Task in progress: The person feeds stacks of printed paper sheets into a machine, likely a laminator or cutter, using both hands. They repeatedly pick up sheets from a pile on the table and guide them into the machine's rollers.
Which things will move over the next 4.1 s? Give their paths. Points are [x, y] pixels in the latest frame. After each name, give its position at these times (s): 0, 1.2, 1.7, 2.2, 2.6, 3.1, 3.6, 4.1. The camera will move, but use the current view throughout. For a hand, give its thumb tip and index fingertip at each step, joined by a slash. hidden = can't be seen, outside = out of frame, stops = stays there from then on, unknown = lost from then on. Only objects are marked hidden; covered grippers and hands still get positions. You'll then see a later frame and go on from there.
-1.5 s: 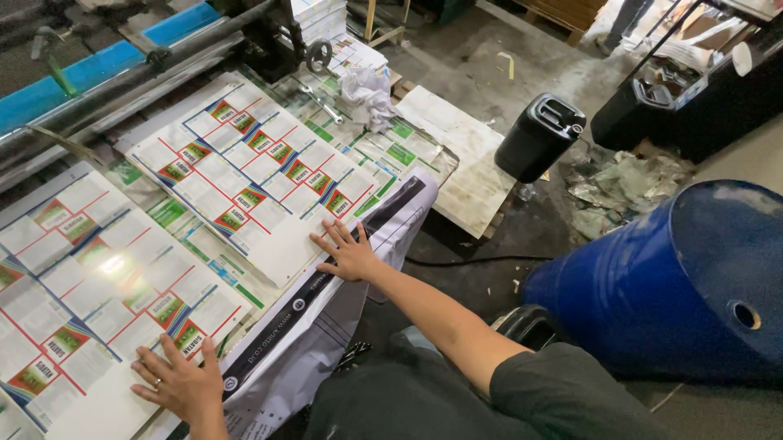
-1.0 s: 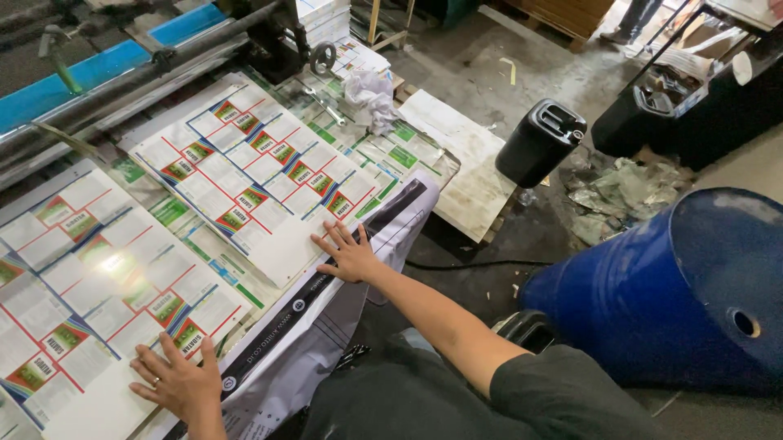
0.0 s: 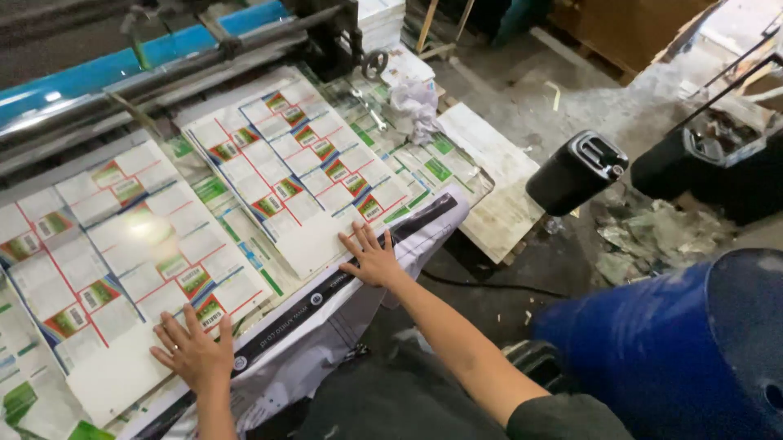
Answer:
printed paper sheet: [294, 167] [306, 160] [300, 154] [303, 155] [294, 153] [294, 147] [295, 153] [292, 156]
right hand: [340, 267]/[341, 234] [354, 254]/[342, 221] [350, 239]/[338, 221] [351, 246]/[339, 214] [345, 233]/[337, 217] [356, 225]/[348, 222] [357, 227]/[347, 208] [351, 228]/[338, 209]

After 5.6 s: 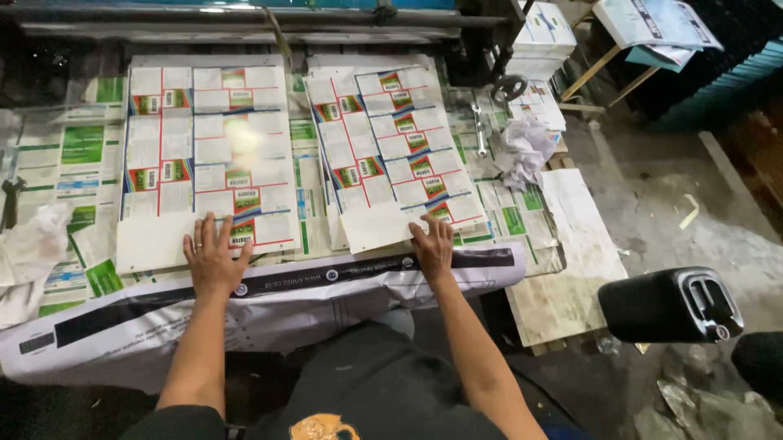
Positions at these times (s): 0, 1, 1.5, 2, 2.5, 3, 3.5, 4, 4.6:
right hand: [415, 238]/[411, 223] [399, 240]/[408, 218] [402, 238]/[408, 229] [418, 230]/[422, 205] [396, 240]/[406, 212] [398, 239]/[407, 213] [400, 238]/[407, 213] [404, 241]/[414, 215] [400, 238]/[409, 212]

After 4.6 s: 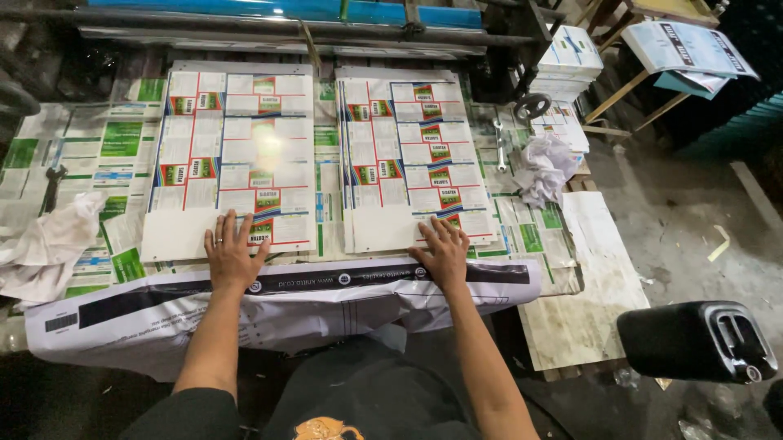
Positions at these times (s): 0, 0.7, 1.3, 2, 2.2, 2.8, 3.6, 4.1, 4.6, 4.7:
printed paper sheet: [414, 156] [414, 156] [414, 156] [418, 153] [414, 150] [394, 142] [377, 138] [382, 136] stops
printed paper sheet: [232, 159] [232, 159] [232, 159] [246, 165] [236, 157] [182, 135] [187, 125] [196, 106] [195, 97] [198, 93]
left hand: [268, 242]/[249, 215] [267, 242]/[248, 215] [266, 241]/[249, 214] [251, 266]/[249, 229] [248, 251]/[251, 235] [240, 237]/[237, 237] [252, 244]/[263, 229] [251, 222]/[260, 206] [252, 209]/[259, 196] [252, 200]/[261, 190]
right hand: [410, 249]/[421, 224] [410, 250]/[420, 224] [412, 247]/[420, 224] [424, 245]/[424, 226] [421, 253]/[424, 224] [438, 234]/[426, 224] [417, 240]/[414, 223] [419, 239]/[415, 219] stops

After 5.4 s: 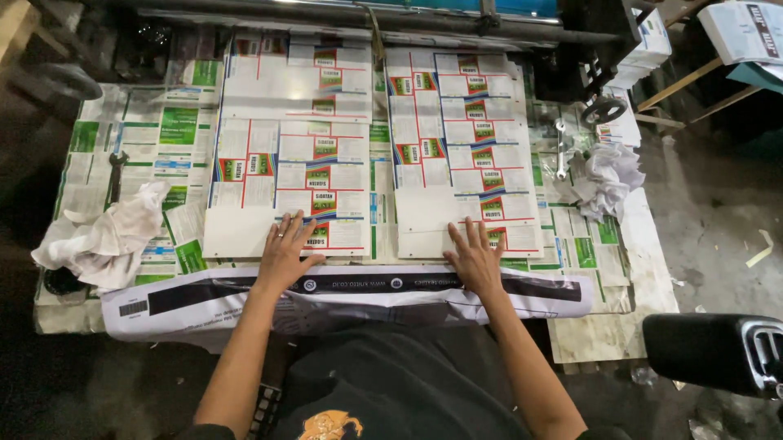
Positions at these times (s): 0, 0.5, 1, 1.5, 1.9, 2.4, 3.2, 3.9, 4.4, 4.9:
printed paper sheet: [460, 147] [458, 136] [463, 96] [457, 66] [457, 66] hidden hidden hidden hidden hidden
printed paper sheet: [290, 183] [289, 154] [283, 147] [290, 141] [292, 121] [293, 110] [293, 84] [292, 49] hidden hidden
printed paper sheet: hidden hidden hidden [465, 184] [470, 165] [470, 153] [464, 152] [457, 142] [453, 104] [453, 67]
printed paper sheet: hidden hidden hidden hidden hidden hidden [288, 191] [288, 156] [288, 146] [296, 145]
left hand: [323, 257]/[312, 219] [306, 244]/[310, 229] [281, 217]/[282, 193] [304, 238]/[309, 214] [312, 219]/[315, 195] [313, 201]/[316, 178] [320, 207]/[311, 180] [312, 252]/[312, 226] [303, 236]/[306, 214] [305, 248]/[314, 225]
right hand: [445, 253]/[451, 224] [434, 229]/[444, 201] [438, 208]/[450, 176] [443, 272]/[457, 224] [468, 253]/[468, 233] [480, 249]/[473, 238] [457, 267]/[460, 241] [440, 234]/[449, 203] [438, 204]/[447, 173] [458, 266]/[460, 228]

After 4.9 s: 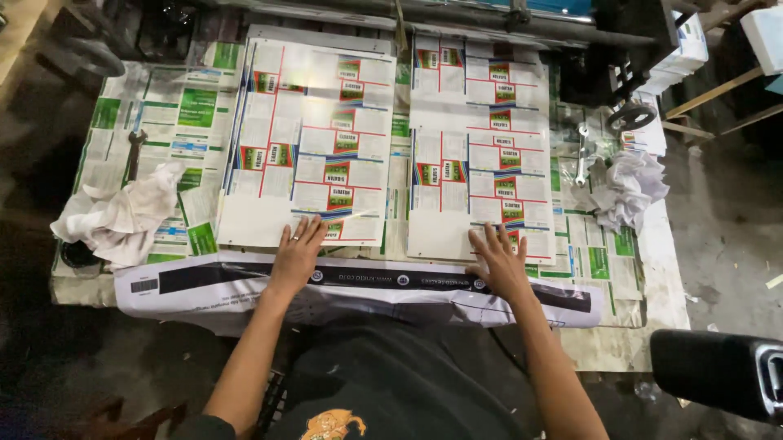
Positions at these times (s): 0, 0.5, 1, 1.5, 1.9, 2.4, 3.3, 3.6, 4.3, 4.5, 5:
printed paper sheet: [312, 141] [306, 126] [308, 107] [319, 73] [319, 50] [319, 50] hidden hidden hidden hidden hidden
printed paper sheet: [480, 189] [483, 166] [485, 142] [487, 147] [479, 146] [476, 126] [497, 109] stops
printed paper sheet: hidden hidden hidden [305, 176] [305, 176] [304, 146] [322, 121] stops
left hand: [314, 244]/[324, 220] [324, 224]/[326, 201] [325, 204]/[327, 177] [341, 180]/[335, 152] [334, 250]/[326, 212] [325, 245]/[324, 215] outside outside [314, 190]/[293, 157] [316, 189]/[292, 155] [313, 193]/[300, 160]
right hand: [466, 270]/[471, 232] [499, 247]/[491, 238] [513, 214]/[507, 197] [477, 267]/[479, 240] [458, 255]/[470, 225] [458, 228]/[469, 199] outside outside [496, 238]/[517, 213] [501, 226]/[520, 200] [501, 226]/[521, 199]

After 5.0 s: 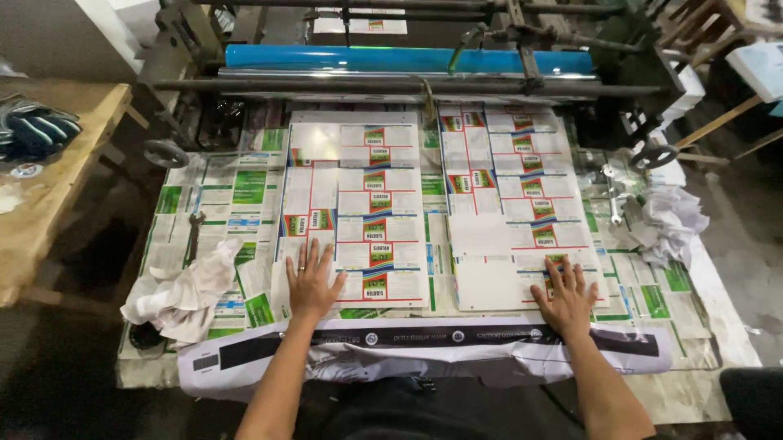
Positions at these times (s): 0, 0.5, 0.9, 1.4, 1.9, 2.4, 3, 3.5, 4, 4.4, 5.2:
printed paper sheet: [511, 175] [511, 175] [511, 175] [511, 175] [511, 175] [511, 175] [511, 175] [511, 175] [511, 175] [511, 175] [515, 199]
left hand: [344, 277]/[328, 246] [342, 275]/[329, 246] [343, 272]/[329, 244] [343, 273]/[331, 245] [342, 277]/[330, 249] [341, 278]/[329, 250] [342, 277]/[329, 249] [342, 276]/[329, 248] [341, 275]/[328, 248] [342, 273]/[328, 244] [401, 292]/[387, 261]
right hand: [532, 289]/[548, 260] [536, 288]/[551, 258] [535, 288]/[552, 259] [535, 288]/[552, 259] [535, 289]/[551, 260] [535, 288]/[551, 260] [536, 288]/[552, 260] [535, 289]/[550, 260] [534, 288]/[549, 260] [535, 287]/[551, 260] [488, 298]/[503, 269]

